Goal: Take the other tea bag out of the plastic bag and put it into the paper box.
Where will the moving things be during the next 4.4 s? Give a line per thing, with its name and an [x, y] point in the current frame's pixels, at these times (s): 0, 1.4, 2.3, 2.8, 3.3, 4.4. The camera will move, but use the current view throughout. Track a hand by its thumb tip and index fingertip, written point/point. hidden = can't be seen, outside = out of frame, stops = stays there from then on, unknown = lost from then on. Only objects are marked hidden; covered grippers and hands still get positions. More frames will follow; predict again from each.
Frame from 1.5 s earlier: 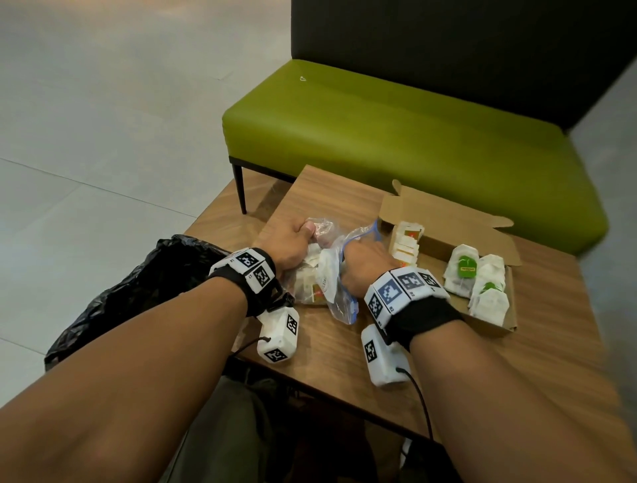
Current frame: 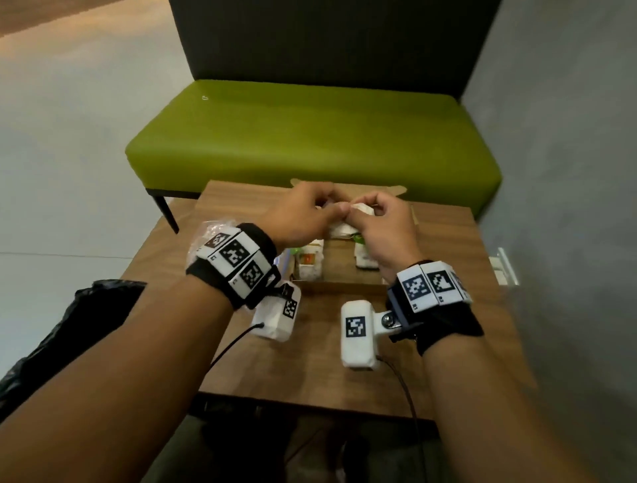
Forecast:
white tea bag with green tag: [348, 219] [371, 216] [354, 203] [368, 222] [364, 217] [366, 243]
white tea bag with green tag: hidden [402, 244] [400, 239] [398, 235] [402, 235] [411, 235]
left hand: [349, 203]/[351, 207] [362, 207]/[367, 215] [346, 195]/[351, 198] [368, 219]/[360, 222] [355, 213]/[367, 215] [372, 232]/[371, 243]
right hand: [330, 207]/[344, 207] [398, 239]/[404, 214] [351, 236]/[346, 241] [381, 213]/[372, 225] [374, 226]/[367, 217] [386, 208]/[396, 211]

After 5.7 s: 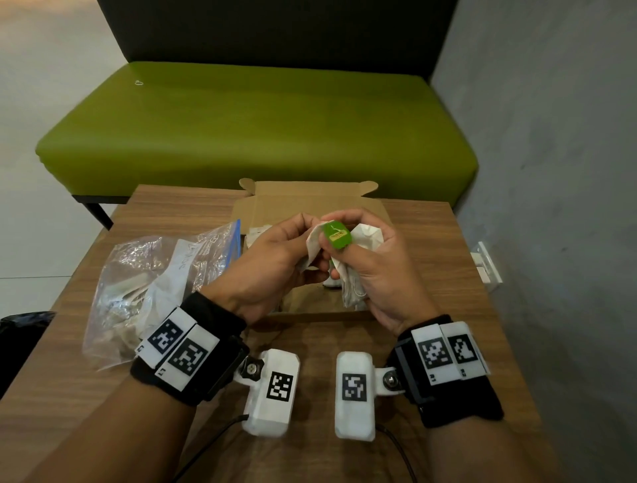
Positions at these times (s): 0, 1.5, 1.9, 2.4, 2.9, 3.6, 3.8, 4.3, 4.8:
white tea bag with green tag: [318, 244] [335, 283] stops
white tea bag with green tag: [362, 249] [397, 275] [392, 274] [387, 273] [372, 261] [339, 216] [328, 214] [317, 193] [333, 219]
left hand: [329, 234]/[333, 239] [326, 256]/[335, 258] [325, 263]/[333, 260] [323, 254]/[327, 247] [377, 261]/[365, 245] [327, 199]/[333, 217] [314, 193]/[319, 217] [298, 175]/[316, 189] [326, 191]/[334, 217]
right hand: [323, 236]/[326, 223] [378, 237]/[376, 243] [386, 228]/[378, 241] [384, 225]/[372, 240] [387, 212]/[368, 230] [350, 233]/[343, 248] [347, 255]/[352, 261] [337, 241]/[338, 281] [344, 240]/[351, 251]

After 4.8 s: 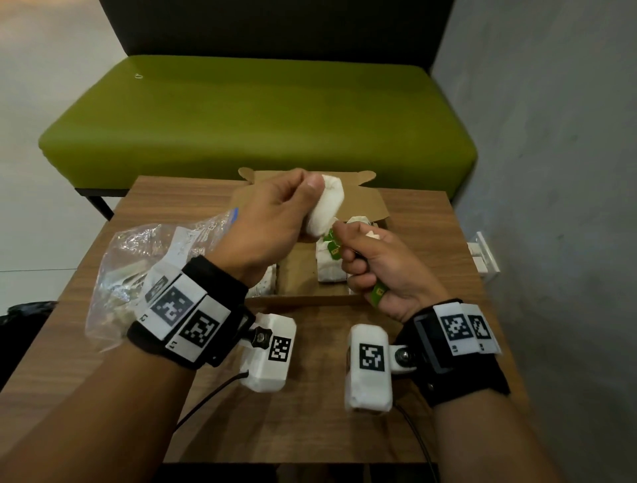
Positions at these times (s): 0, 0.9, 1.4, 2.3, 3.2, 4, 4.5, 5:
white tea bag with green tag: [324, 204] [317, 233] [317, 233] [328, 230] [333, 272] stops
white tea bag with green tag: hidden hidden hidden hidden [389, 253] [377, 238] [348, 203] [327, 207]
white tea bag with green tag: hidden hidden hidden hidden hidden hidden [373, 254] [372, 237]
left hand: [317, 176]/[326, 202] [330, 204]/[328, 226] [322, 187]/[325, 232] [326, 215]/[333, 213] [330, 262]/[326, 257] [375, 253]/[375, 234] [345, 217]/[336, 218] [319, 187]/[323, 201]
right hand: [336, 224]/[343, 235] [338, 217]/[343, 217] [324, 224]/[337, 226] [338, 219]/[342, 220] [386, 208]/[369, 223] [396, 200]/[360, 204] [358, 202]/[345, 206] [335, 223]/[334, 225]

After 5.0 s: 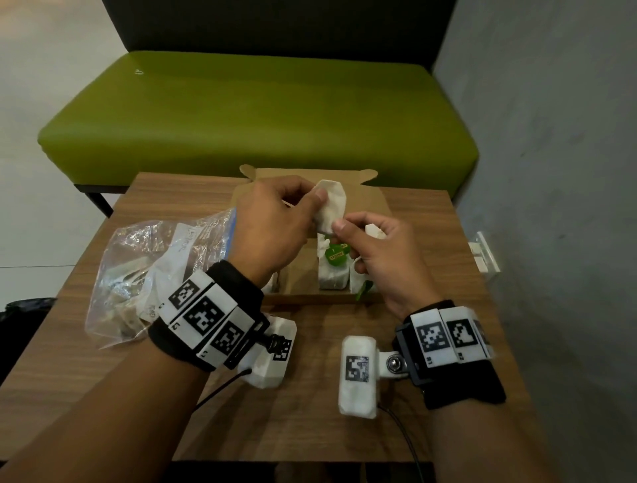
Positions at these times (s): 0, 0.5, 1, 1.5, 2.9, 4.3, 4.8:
white tea bag with green tag: [329, 205] [325, 208] [334, 209] [308, 187] [332, 247] [337, 277] [334, 278]
white tea bag with green tag: [374, 235] [394, 236] hidden hidden hidden [393, 248] [381, 239]
left hand: [322, 185]/[326, 198] [320, 191]/[321, 198] [326, 183]/[333, 210] [297, 156]/[311, 177] [332, 210]/[335, 223] [338, 262]/[331, 261] [350, 206]/[346, 219]
right hand: [338, 221]/[337, 223] [360, 218]/[353, 226] [343, 235]/[336, 248] [336, 231]/[335, 259] [344, 221]/[349, 219] [402, 201]/[377, 215] [370, 240]/[371, 194]

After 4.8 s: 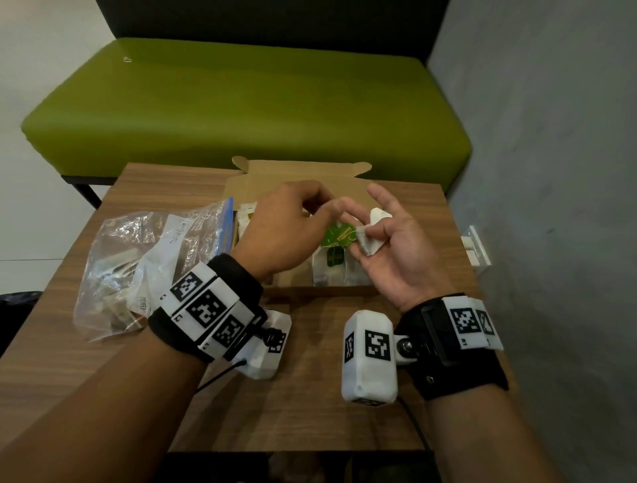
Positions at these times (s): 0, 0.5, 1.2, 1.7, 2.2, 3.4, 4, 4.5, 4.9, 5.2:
white tea bag with green tag: [374, 231] [364, 221] [336, 189] [323, 177] [317, 229] [326, 228] [331, 263] [334, 272] [328, 268] [328, 268]
left hand: [343, 198]/[340, 211] [360, 224]/[356, 223] [324, 179]/[329, 185] [308, 161]/[310, 178] [320, 203]/[314, 218] [331, 223]/[329, 225] [328, 259]/[325, 255] [328, 270]/[323, 264] [311, 206]/[292, 214] [134, 192]/[117, 192]
right hand: [364, 232]/[365, 187] [364, 197]/[361, 166] [330, 211]/[325, 192] [323, 212]/[311, 236] [345, 212]/[331, 213] [330, 228]/[337, 230] [353, 225]/[354, 230] [355, 225]/[356, 229] [329, 218]/[327, 225] [246, 247]/[242, 249]

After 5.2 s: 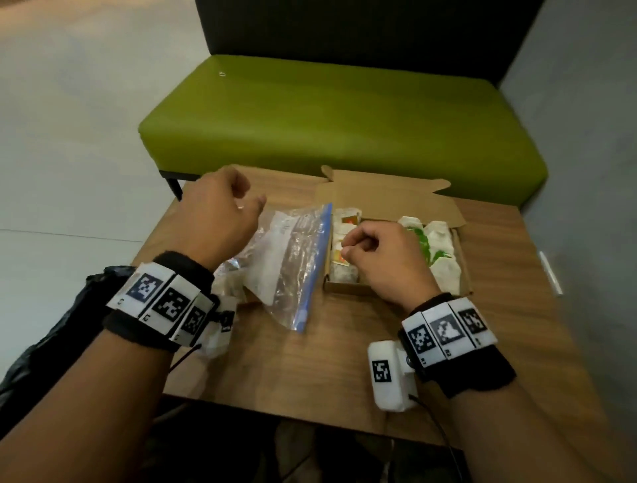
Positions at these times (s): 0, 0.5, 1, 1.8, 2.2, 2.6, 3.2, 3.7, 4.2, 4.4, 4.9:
clear zip plastic bag with blue seal: [277, 261] [238, 256] [238, 255] [231, 258] [240, 256] [238, 251] [236, 252] [233, 247] stops
white tea bag with green tag: hidden hidden hidden hidden hidden hidden [299, 232] [324, 211] [334, 211] [342, 205] [383, 220]
white tea bag: hidden hidden hidden hidden hidden hidden [295, 260] [313, 240] [332, 253] [373, 239] [413, 245]
left hand: [266, 190]/[248, 189] [204, 243]/[204, 249] [234, 260]/[218, 237] [222, 234]/[233, 231] [222, 232]/[233, 231] [206, 237]/[217, 234] [198, 231]/[210, 234] [254, 191]/[238, 168] [330, 203]/[332, 205] [339, 199]/[341, 194] [380, 200]/[385, 201]
right hand: [346, 246]/[343, 248] [284, 249]/[282, 252] [271, 267]/[274, 252] [261, 251]/[250, 260] unknown

